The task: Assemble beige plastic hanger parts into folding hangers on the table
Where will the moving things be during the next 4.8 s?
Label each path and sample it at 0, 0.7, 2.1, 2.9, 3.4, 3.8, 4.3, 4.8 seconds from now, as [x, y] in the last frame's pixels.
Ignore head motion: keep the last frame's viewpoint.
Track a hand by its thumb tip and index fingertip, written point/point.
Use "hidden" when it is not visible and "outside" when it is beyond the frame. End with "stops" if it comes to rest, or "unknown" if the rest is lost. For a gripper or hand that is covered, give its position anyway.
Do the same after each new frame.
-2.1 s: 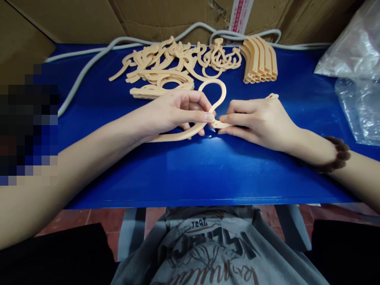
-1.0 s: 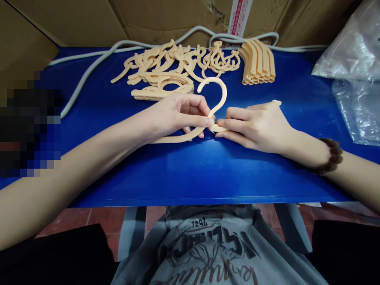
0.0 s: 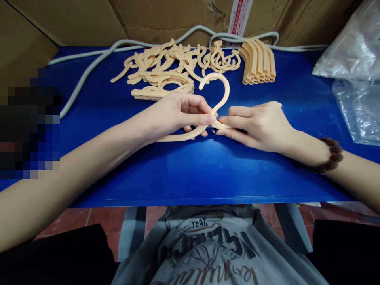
left hand: [227, 124]/[210, 123] [217, 119]/[212, 125] [206, 124]/[201, 120] stops
right hand: [220, 131]/[216, 124] [218, 125]/[218, 123] [213, 124]/[222, 90] [212, 125]/[221, 91] [213, 124]/[222, 92] [213, 127]/[218, 92] [213, 125]/[218, 90] [215, 128]/[216, 94]

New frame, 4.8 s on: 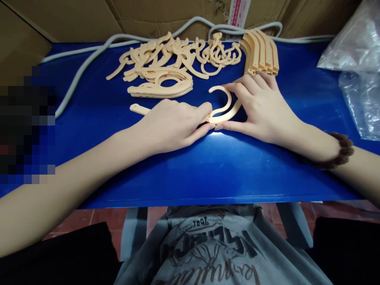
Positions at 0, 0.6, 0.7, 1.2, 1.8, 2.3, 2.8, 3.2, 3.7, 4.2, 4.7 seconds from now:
beige folding hanger body with hook: [211, 119] [211, 119] [211, 119] [214, 125] [212, 119] [214, 117] [213, 113] [217, 116] [236, 114] [242, 106] [241, 107]
left hand: [206, 123]/[201, 120] [207, 124]/[201, 121] [208, 124]/[202, 122] [208, 129]/[197, 134] [205, 123]/[196, 127] [213, 122]/[197, 125] [210, 115]/[195, 121] [214, 124]/[202, 126] [215, 128]/[221, 125] [206, 115]/[223, 119] [211, 116]/[217, 120]
right hand: [215, 125]/[216, 90] [215, 126]/[215, 92] [215, 127]/[215, 94] [212, 130]/[219, 103] [214, 118]/[220, 87] [229, 98]/[217, 94] [220, 107]/[228, 105] [221, 104]/[216, 94] [231, 103]/[231, 101] [247, 99]/[243, 99] [245, 98]/[242, 100]

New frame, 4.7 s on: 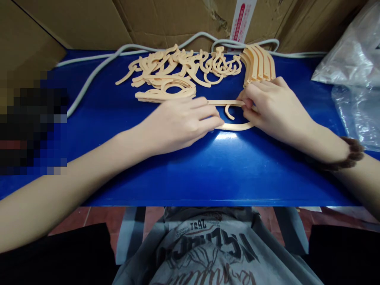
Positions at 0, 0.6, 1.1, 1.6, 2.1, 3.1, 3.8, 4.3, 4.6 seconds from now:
beige folding hanger body with hook: [240, 114] [237, 115] [237, 116] [236, 115] [242, 116] [240, 113] [269, 115] [274, 116] [269, 118]
beige curved hanger end piece: hidden hidden [156, 52] [199, 81] [209, 108] [204, 105] [205, 96] [205, 112] [205, 114]
beige curved hanger end piece: hidden hidden [153, 57] [204, 95] [210, 120] [207, 121] stops
left hand: [212, 122]/[218, 126] [163, 69]/[148, 51] [179, 64]/[157, 55] [211, 97]/[203, 86] [216, 116]/[216, 110] [210, 109]/[213, 111] [215, 97]/[215, 102] [215, 111]/[205, 119] [217, 115]/[207, 118]
right hand: [245, 106]/[241, 107] [244, 105]/[237, 106] [243, 104]/[236, 105] [243, 105]/[237, 105] [241, 93]/[236, 89] [236, 123]/[231, 119] [228, 126]/[220, 119] [226, 123]/[220, 115] [221, 122]/[219, 119]

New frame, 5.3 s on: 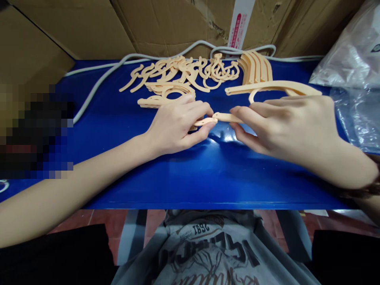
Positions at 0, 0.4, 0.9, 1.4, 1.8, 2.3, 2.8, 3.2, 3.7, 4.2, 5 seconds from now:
beige folding hanger body with hook: [270, 99] [252, 105] [252, 95] [251, 97] [250, 99] [246, 104] [244, 105] stops
beige curved hanger end piece: [204, 122] [200, 104] [202, 109] [200, 118] [201, 118] [203, 120] [202, 121] [202, 123] stops
left hand: [215, 122]/[209, 121] [209, 105]/[203, 111] [209, 107]/[204, 117] [215, 124]/[200, 123] [211, 125]/[200, 119] [214, 126]/[198, 121] [211, 123]/[196, 120] [209, 122]/[196, 123] [208, 125]/[195, 125] [211, 126]/[196, 125] [211, 126]/[195, 125]
right hand: [230, 118]/[240, 120] [222, 123]/[221, 118] [223, 114]/[223, 111] [220, 120]/[215, 114] [221, 122]/[213, 114] [223, 124]/[213, 116] [223, 128]/[213, 119] [224, 126]/[214, 116] [224, 127]/[215, 119] [224, 129]/[214, 120] [224, 127]/[211, 117]

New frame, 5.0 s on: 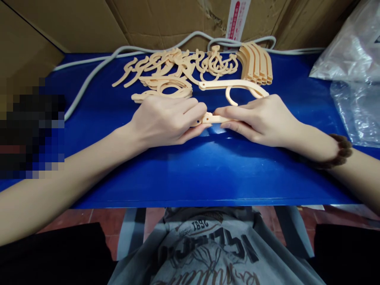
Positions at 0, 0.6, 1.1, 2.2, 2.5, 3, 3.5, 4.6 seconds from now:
beige folding hanger body with hook: [242, 98] [240, 101] [240, 104] [241, 100] [244, 96] [245, 95] [241, 101] [237, 106]
left hand: [209, 121]/[193, 120] [211, 117]/[193, 117] [214, 119]/[194, 118] [212, 126]/[193, 116] [212, 127]/[194, 115] [210, 126]/[196, 118] [214, 123]/[194, 120] [207, 124]/[193, 128]

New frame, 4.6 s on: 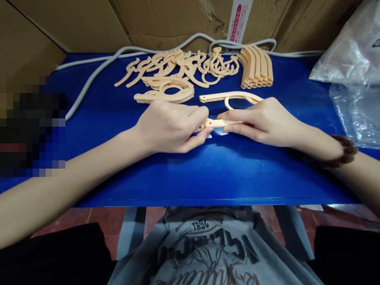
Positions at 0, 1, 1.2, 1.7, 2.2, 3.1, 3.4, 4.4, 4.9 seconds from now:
beige folding hanger body with hook: [239, 107] [243, 100] [244, 95] [238, 98] [240, 102] [243, 119] [240, 121] [239, 125] [240, 126]
beige curved hanger end piece: [201, 126] [200, 126] [200, 121] [197, 116] [199, 120] [195, 144] [191, 144] [192, 148] [198, 148]
beige curved hanger end piece: hidden hidden hidden [207, 122] hidden hidden [201, 131] [208, 124] [215, 130]
left hand: [209, 125]/[195, 129] [209, 125]/[194, 126] [205, 117]/[195, 118] [203, 111]/[192, 112] [206, 115]/[196, 117] [212, 126]/[203, 129] [211, 131]/[215, 119] [212, 134]/[205, 134] [209, 145]/[216, 137]
right hand: [224, 128]/[209, 120] [224, 127]/[217, 118] [227, 121]/[224, 114] [232, 100]/[234, 103] [237, 98]/[228, 98] [232, 101]/[227, 103] [232, 102]/[224, 103] [229, 109]/[221, 108] [229, 109]/[221, 107]

